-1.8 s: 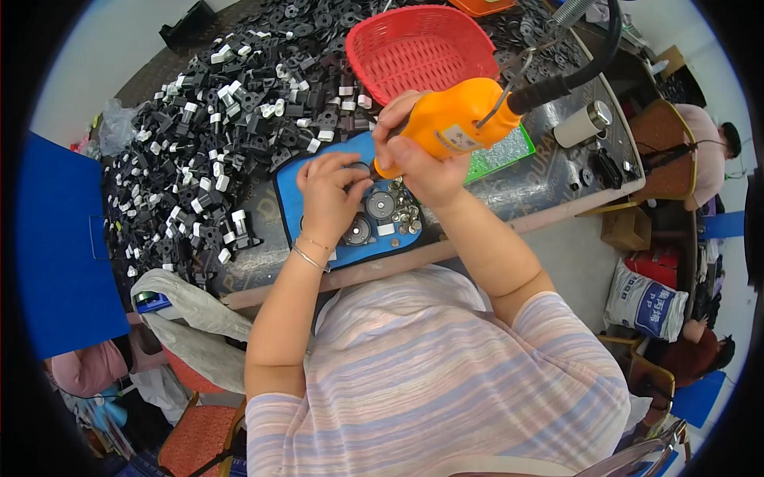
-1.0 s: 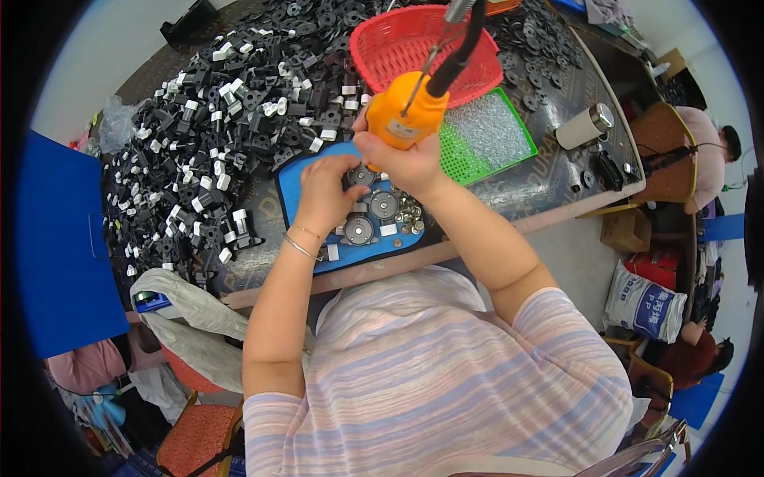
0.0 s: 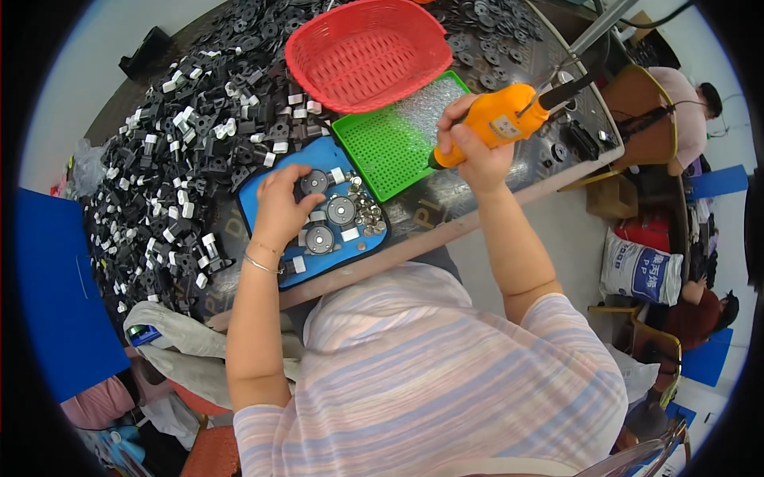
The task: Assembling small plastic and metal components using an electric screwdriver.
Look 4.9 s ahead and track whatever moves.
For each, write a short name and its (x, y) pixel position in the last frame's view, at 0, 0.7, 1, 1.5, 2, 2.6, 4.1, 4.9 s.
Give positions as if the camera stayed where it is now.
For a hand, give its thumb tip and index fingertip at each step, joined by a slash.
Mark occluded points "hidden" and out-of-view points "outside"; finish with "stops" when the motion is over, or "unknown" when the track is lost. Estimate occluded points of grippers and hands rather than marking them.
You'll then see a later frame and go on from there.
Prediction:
orange electric screwdriver: (492, 123) (488, 126) (490, 128) (486, 117) (326, 130) (341, 115) hidden (358, 124)
left hand: (321, 199)/(308, 174) (322, 201)/(309, 174) (322, 202)/(311, 171) (325, 202)/(314, 172) (325, 199)/(313, 179) (326, 203)/(318, 177) (322, 201)/(312, 200) (320, 198)/(311, 196)
right hand: (451, 131)/(453, 111) (448, 134)/(449, 117) (448, 139)/(449, 121) (445, 126)/(434, 102) (281, 173)/(279, 145) (290, 151)/(291, 128) unknown

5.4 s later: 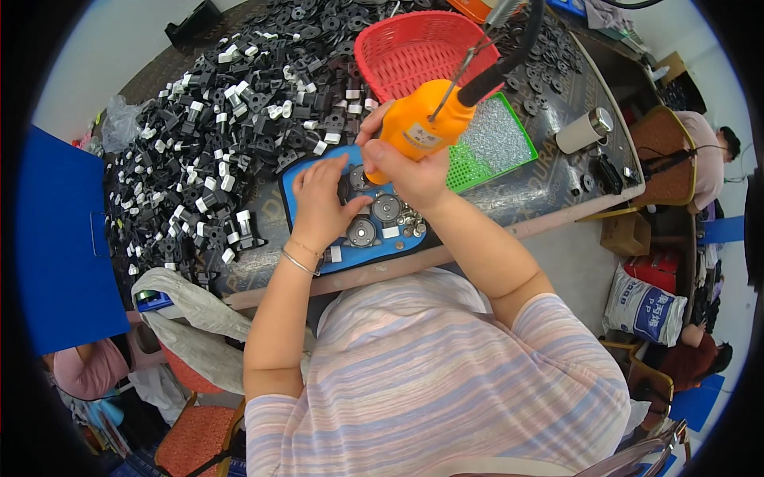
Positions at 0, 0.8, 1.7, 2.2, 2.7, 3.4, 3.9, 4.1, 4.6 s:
orange electric screwdriver: (420, 125) (384, 132) (417, 122) (540, 170) (541, 195) (567, 216) (559, 220) (555, 217) (567, 191)
black roller assembly with disc: hidden hidden hidden (312, 253) (311, 249) (305, 245) (302, 240) stops
left hand: (365, 202)/(346, 158) (368, 191)/(361, 166) (365, 197)/(357, 165) (306, 258)/(287, 231) (327, 259)/(304, 236) (311, 257)/(299, 231) (314, 249)/(294, 229) stops
right hand: (366, 145)/(372, 121) (334, 168)/(341, 132) (365, 160)/(362, 133) (542, 191)/(515, 139) (528, 219)/(520, 165) (555, 231)/(548, 178) (548, 237)/(542, 188) (545, 234)/(539, 188) (559, 201)/(549, 162)

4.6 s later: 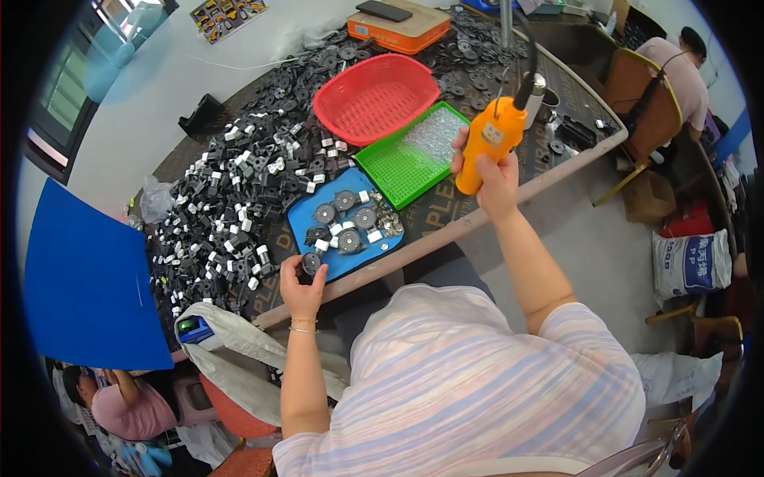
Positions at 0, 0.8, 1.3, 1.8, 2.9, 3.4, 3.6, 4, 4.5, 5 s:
orange electric screwdriver: (489, 143) (467, 114) (459, 115) (457, 115) (455, 145) (458, 108) (456, 113) (451, 114) (448, 114) (479, 120)
black roller assembly with disc: (310, 264) (307, 273) (382, 244) (430, 221) stops
left hand: (324, 267)/(304, 259) (318, 278)/(298, 269) (399, 259)/(373, 233) (441, 236)/(421, 212) stops
right hand: (480, 152)/(466, 129) (457, 122)/(445, 103) (445, 123)/(437, 107) (443, 126)/(434, 110) (443, 172)/(419, 153) (450, 121)/(433, 104) (445, 125)/(431, 108) (438, 127)/(426, 112) (436, 126)/(425, 111) (483, 135)/(441, 121)

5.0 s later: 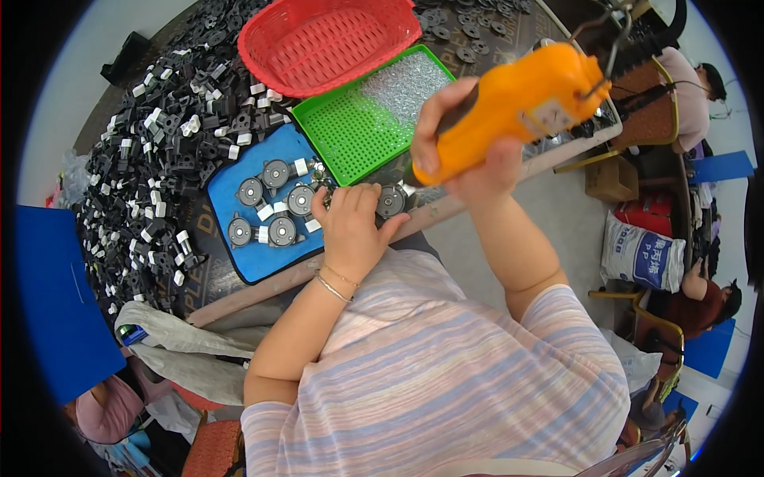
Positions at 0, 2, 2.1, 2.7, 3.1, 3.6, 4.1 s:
orange electric screwdriver: (507, 116) (493, 168) (492, 168) (436, 158) (442, 163) (527, 149) (490, 159)
black roller assembly with disc: (389, 200) (387, 202) (386, 202) (349, 156) (321, 122) (286, 79) (352, 17)
left hand: (403, 218)/(380, 189) (388, 220)/(379, 216) (389, 220)/(379, 215) (390, 221)/(381, 184) (397, 219)/(390, 193) (332, 133)/(284, 68) (294, 181)/(281, 154)
right hand: (514, 149)/(438, 92) (491, 217)/(415, 147) (490, 218)/(414, 148) (413, 214)/(375, 156) (437, 193)/(372, 166) (585, 175)/(500, 141) (521, 186)/(446, 153)

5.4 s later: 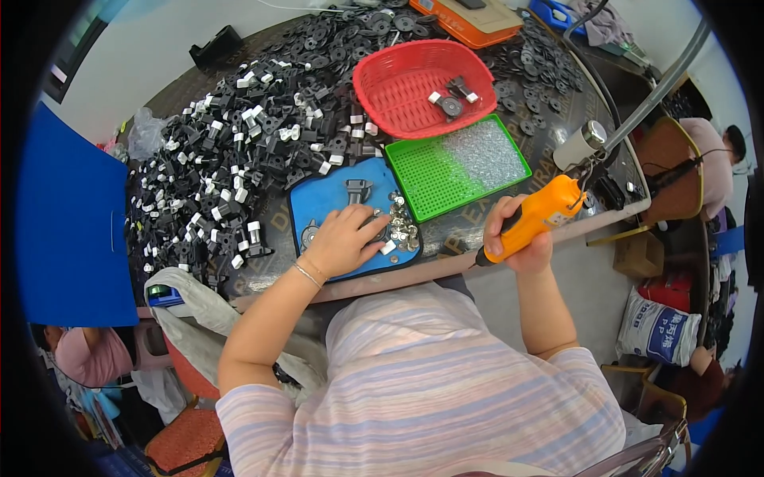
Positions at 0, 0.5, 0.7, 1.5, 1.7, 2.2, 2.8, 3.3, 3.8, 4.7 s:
orange electric screwdriver: (535, 218) (535, 218) (540, 221) (537, 210) (554, 200) (575, 172) (557, 165) (553, 160) (507, 155) (507, 155)
black roller assembly with disc: (357, 190) (387, 91) (387, 70) hidden hidden hidden hidden hidden hidden hidden
black roller assembly with disc: (377, 230) (402, 100) (428, 87) hidden hidden hidden hidden hidden hidden hidden
left hand: (381, 248)/(387, 219) (396, 114)/(390, 69) (353, 113)/(337, 79) (321, 128)/(287, 80) (268, 184)/(226, 148) (261, 184)/(228, 158) (255, 201)/(230, 163) (253, 202)/(230, 164) (278, 199)/(251, 147) (339, 265)/(313, 219)
right hand: (549, 241)/(502, 213) (548, 241)/(503, 210) (554, 243)/(509, 210) (545, 229)/(515, 192) (555, 213)/(537, 179) (559, 168)/(567, 148) (534, 166)/(544, 145) (522, 162)/(542, 141) (369, 229)/(362, 207) (378, 234)/(372, 211)

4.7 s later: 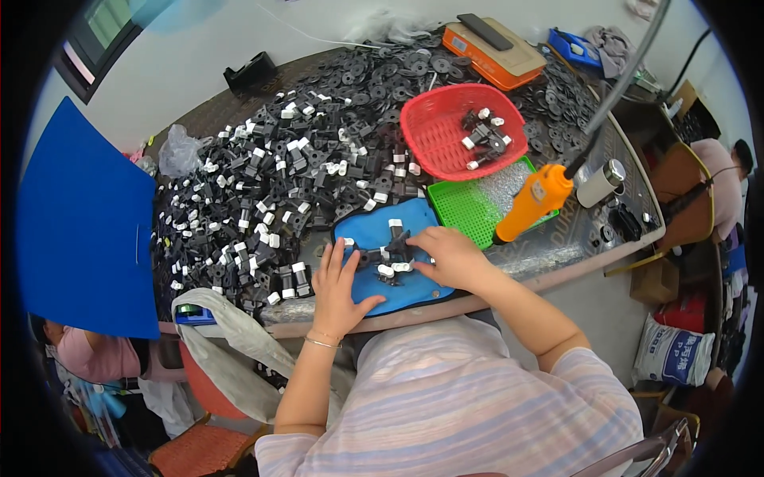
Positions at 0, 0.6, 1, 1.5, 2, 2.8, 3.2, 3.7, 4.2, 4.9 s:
black triangular bracket with white tip: (398, 235) (387, 219) (391, 223) (396, 228) (406, 225) (394, 220) stops
black triangular bracket with white tip: (396, 252) (396, 252) (363, 234) (370, 238) stops
black triangular bracket with white tip: (375, 256) (375, 256) (375, 256) (375, 256) (365, 252) (354, 256) (349, 260) (348, 259) (354, 256) (353, 264)
black triangular bracket with white tip: (350, 249) (355, 266) (358, 277) (364, 296) (358, 287) (358, 287) (358, 287) (360, 293) (375, 294) (375, 294)
black triangular bracket with white tip: (399, 266) (399, 266) (399, 266) (399, 266) (399, 266) (399, 266) (399, 266) (385, 254) (392, 257) (392, 257)
black triangular bracket with white tip: (388, 277) (388, 277) (388, 277) (388, 277) (388, 277) (388, 277) (400, 278) (407, 281) stops
left hand: (378, 298)/(356, 253) (362, 260)/(362, 235) (360, 277)/(368, 262) (370, 304)/(366, 283) (361, 269)/(356, 248) (348, 267)/(341, 255) (351, 269)/(342, 251) (365, 303)/(357, 285) (352, 271)/(349, 255) (363, 283)/(357, 264)
right hand: (418, 269)/(413, 248) (410, 225)/(404, 212) (388, 231)/(374, 221) (409, 235)/(392, 206) (410, 232)/(400, 225) (406, 252)/(399, 235) (407, 270)/(405, 251) (386, 247)/(388, 232) (438, 248)/(435, 239) (452, 270)/(447, 259)

